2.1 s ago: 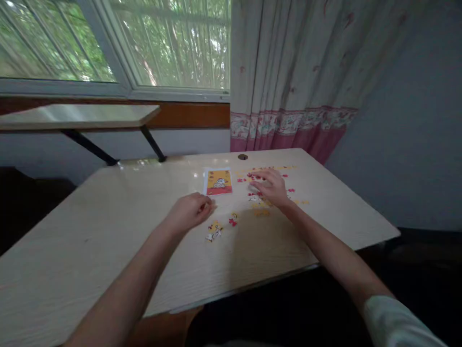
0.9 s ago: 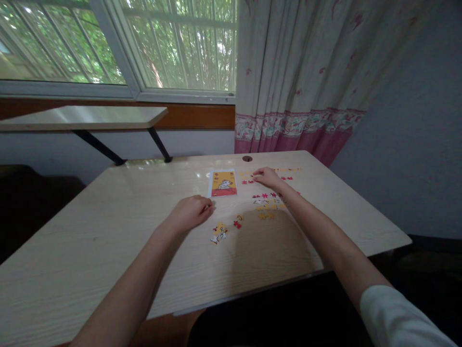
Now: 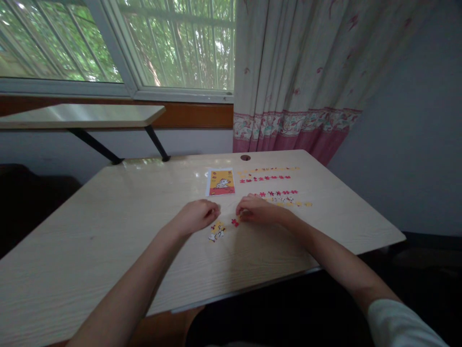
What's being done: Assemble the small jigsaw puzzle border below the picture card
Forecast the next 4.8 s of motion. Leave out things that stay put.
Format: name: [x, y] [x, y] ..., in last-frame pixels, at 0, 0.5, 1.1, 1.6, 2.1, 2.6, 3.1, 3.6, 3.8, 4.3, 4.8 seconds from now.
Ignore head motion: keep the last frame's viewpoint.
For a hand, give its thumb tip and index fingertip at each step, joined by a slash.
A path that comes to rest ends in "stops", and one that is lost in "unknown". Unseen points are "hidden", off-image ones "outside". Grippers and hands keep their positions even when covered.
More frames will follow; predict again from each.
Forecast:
yellow puzzle piece with brown marking: [238, 216] [232, 208] [229, 207] [243, 190] [259, 175] [256, 176] [260, 172] [258, 173] stops
left hand: [217, 213]/[214, 219] [229, 213]/[229, 216] [222, 210]/[224, 213] [226, 206]/[225, 209] [226, 215]/[226, 218] [225, 215]/[225, 219] [224, 212]/[223, 217] [222, 213]/[222, 218] [229, 219]/[231, 215] [232, 223]/[233, 222] [233, 222]/[234, 222]
right hand: [242, 218]/[239, 218] [232, 213]/[229, 205] [233, 211]/[230, 205] [244, 194]/[242, 189] [260, 177]/[259, 173] [258, 179]/[258, 174] [260, 174]/[260, 172] [259, 175]/[259, 172] [252, 186]/[250, 187] [237, 225]/[240, 224] [240, 222]/[239, 223]

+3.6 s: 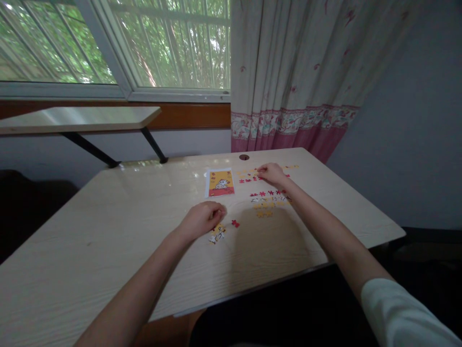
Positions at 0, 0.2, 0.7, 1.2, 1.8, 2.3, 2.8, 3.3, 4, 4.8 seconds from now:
red puzzle piece: [235, 223] [235, 223] [235, 223] [237, 221] [233, 208] [233, 208] [256, 182] [263, 177] [297, 172] [295, 174]
left hand: [222, 214]/[222, 219] [229, 220]/[231, 215] [232, 224]/[233, 223] [234, 223]/[234, 223] [233, 209]/[231, 211] [233, 211]/[231, 213] [225, 206]/[224, 209] [207, 215]/[204, 218] [210, 233]/[209, 225] [215, 238]/[219, 224]
right hand: [259, 174]/[258, 171] [251, 186]/[249, 187] [237, 226]/[241, 224] [240, 223]/[239, 224] [233, 211]/[237, 209] [235, 213]/[231, 207] [254, 186]/[253, 181] [262, 181]/[261, 176] [296, 172]/[296, 169] [296, 176]/[296, 174]

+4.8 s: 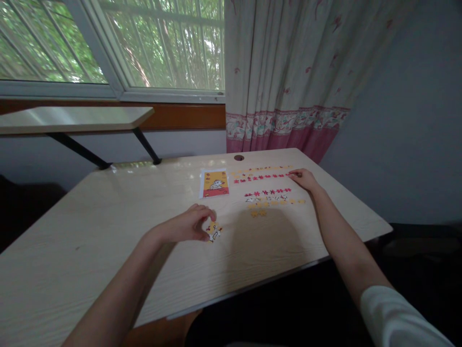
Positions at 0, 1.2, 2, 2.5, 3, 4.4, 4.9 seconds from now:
plain yellow puzzle piece: [214, 225] [221, 216] [228, 212] [225, 206] [242, 187] [271, 211] hidden
yellow puzzle piece with small marking: [210, 228] [220, 218] [221, 214] [215, 209] [215, 206] [215, 211] [218, 213]
left hand: [210, 239]/[214, 225] [221, 221]/[220, 216] [223, 215]/[223, 217] [222, 209]/[222, 212] [218, 204]/[218, 206] [218, 213]/[212, 214] [217, 214]/[215, 215]
right hand: [290, 176]/[290, 174] [226, 217]/[224, 216] [231, 210]/[230, 208] [228, 210]/[225, 204] [242, 190]/[240, 185] [274, 213]/[273, 211] [251, 212]/[247, 211]

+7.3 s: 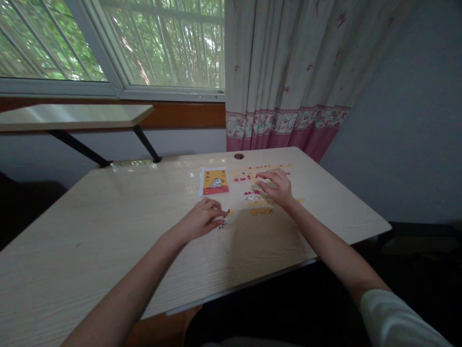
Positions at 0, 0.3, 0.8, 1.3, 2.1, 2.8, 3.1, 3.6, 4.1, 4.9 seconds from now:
yellow puzzle piece with small marking: [258, 179] [259, 179] [275, 200] [277, 209] stops
yellow and red puzzle piece: [228, 212] [228, 210] [230, 212] [231, 214] [227, 204] [226, 204] [226, 205] [257, 176] [260, 174] [257, 171]
left hand: [223, 222]/[228, 216] [221, 218]/[227, 214] [231, 212]/[228, 212] [229, 216]/[231, 213] [227, 208]/[222, 199] [226, 208]/[222, 193] [226, 209]/[221, 194] [218, 208]/[218, 204] [212, 212]/[212, 215] [214, 212]/[212, 216]
right hand: [257, 182]/[255, 176] [257, 182]/[257, 177] [278, 203]/[276, 199] [280, 212]/[279, 209] [238, 198]/[232, 198] [230, 208]/[228, 202] [230, 209]/[228, 203] [258, 178]/[255, 173] [261, 177]/[258, 171] [258, 173]/[257, 172]

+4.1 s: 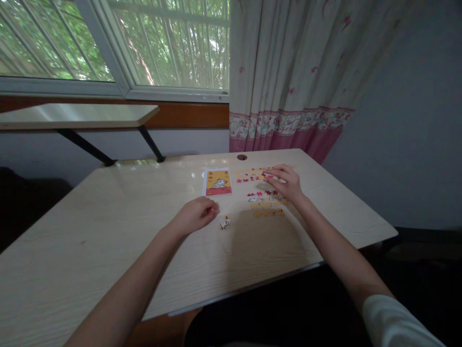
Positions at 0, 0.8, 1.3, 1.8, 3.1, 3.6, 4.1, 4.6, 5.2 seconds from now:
white and yellow puzzle piece: [227, 221] [227, 221] [227, 221] [228, 221] [233, 215] [230, 207] [248, 184] [253, 181] [292, 187]
white puzzle piece with black lines: [223, 225] [223, 225] [223, 225] [223, 225] [226, 217] stops
left hand: [215, 212]/[215, 215] [216, 213]/[214, 217] [219, 215]/[217, 219] [223, 225]/[216, 223] [227, 217]/[229, 218] [227, 209]/[226, 214] [221, 212]/[220, 214] [220, 219]/[222, 216] [222, 219]/[225, 216]
right hand: [265, 178]/[262, 172] [261, 174]/[260, 173] [251, 189]/[249, 189] [234, 222]/[229, 217] [238, 217]/[236, 217] [233, 212]/[233, 204] [249, 188]/[248, 182] [254, 185]/[253, 180] [293, 188]/[293, 187]

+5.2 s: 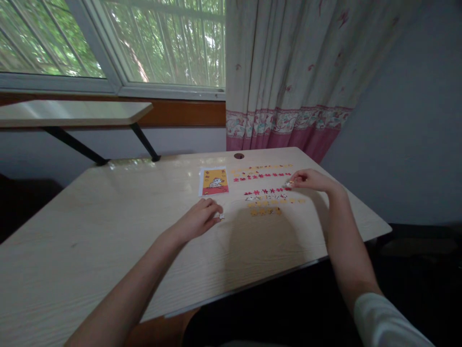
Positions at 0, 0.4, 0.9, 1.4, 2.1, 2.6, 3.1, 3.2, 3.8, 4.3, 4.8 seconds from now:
white and yellow puzzle piece: [289, 185] [293, 194] [292, 196] [292, 196] [292, 196] [292, 196] [292, 196] [292, 196] [292, 196] [292, 196] hidden
white puzzle piece with black lines: [220, 216] [219, 217] [219, 215] [225, 212] [228, 213] [247, 183] [253, 181] [253, 181] [295, 188] [300, 194] hidden
left hand: [218, 218]/[222, 215] [218, 218]/[219, 216] [218, 218]/[218, 217] [225, 216]/[221, 214] [227, 213]/[226, 202] [216, 198]/[212, 198] [212, 197]/[208, 196] [212, 197]/[208, 196] [202, 193]/[200, 192] [199, 192]/[198, 191] [204, 204]/[210, 196]
right hand: [290, 186]/[290, 185] [294, 199]/[295, 197] [290, 190]/[292, 188] [237, 208]/[234, 206] [231, 218]/[228, 212] [249, 186]/[246, 180] [254, 183]/[252, 178] [255, 183]/[253, 178] [294, 188]/[294, 187] [301, 196]/[300, 193] [258, 196]/[255, 192]

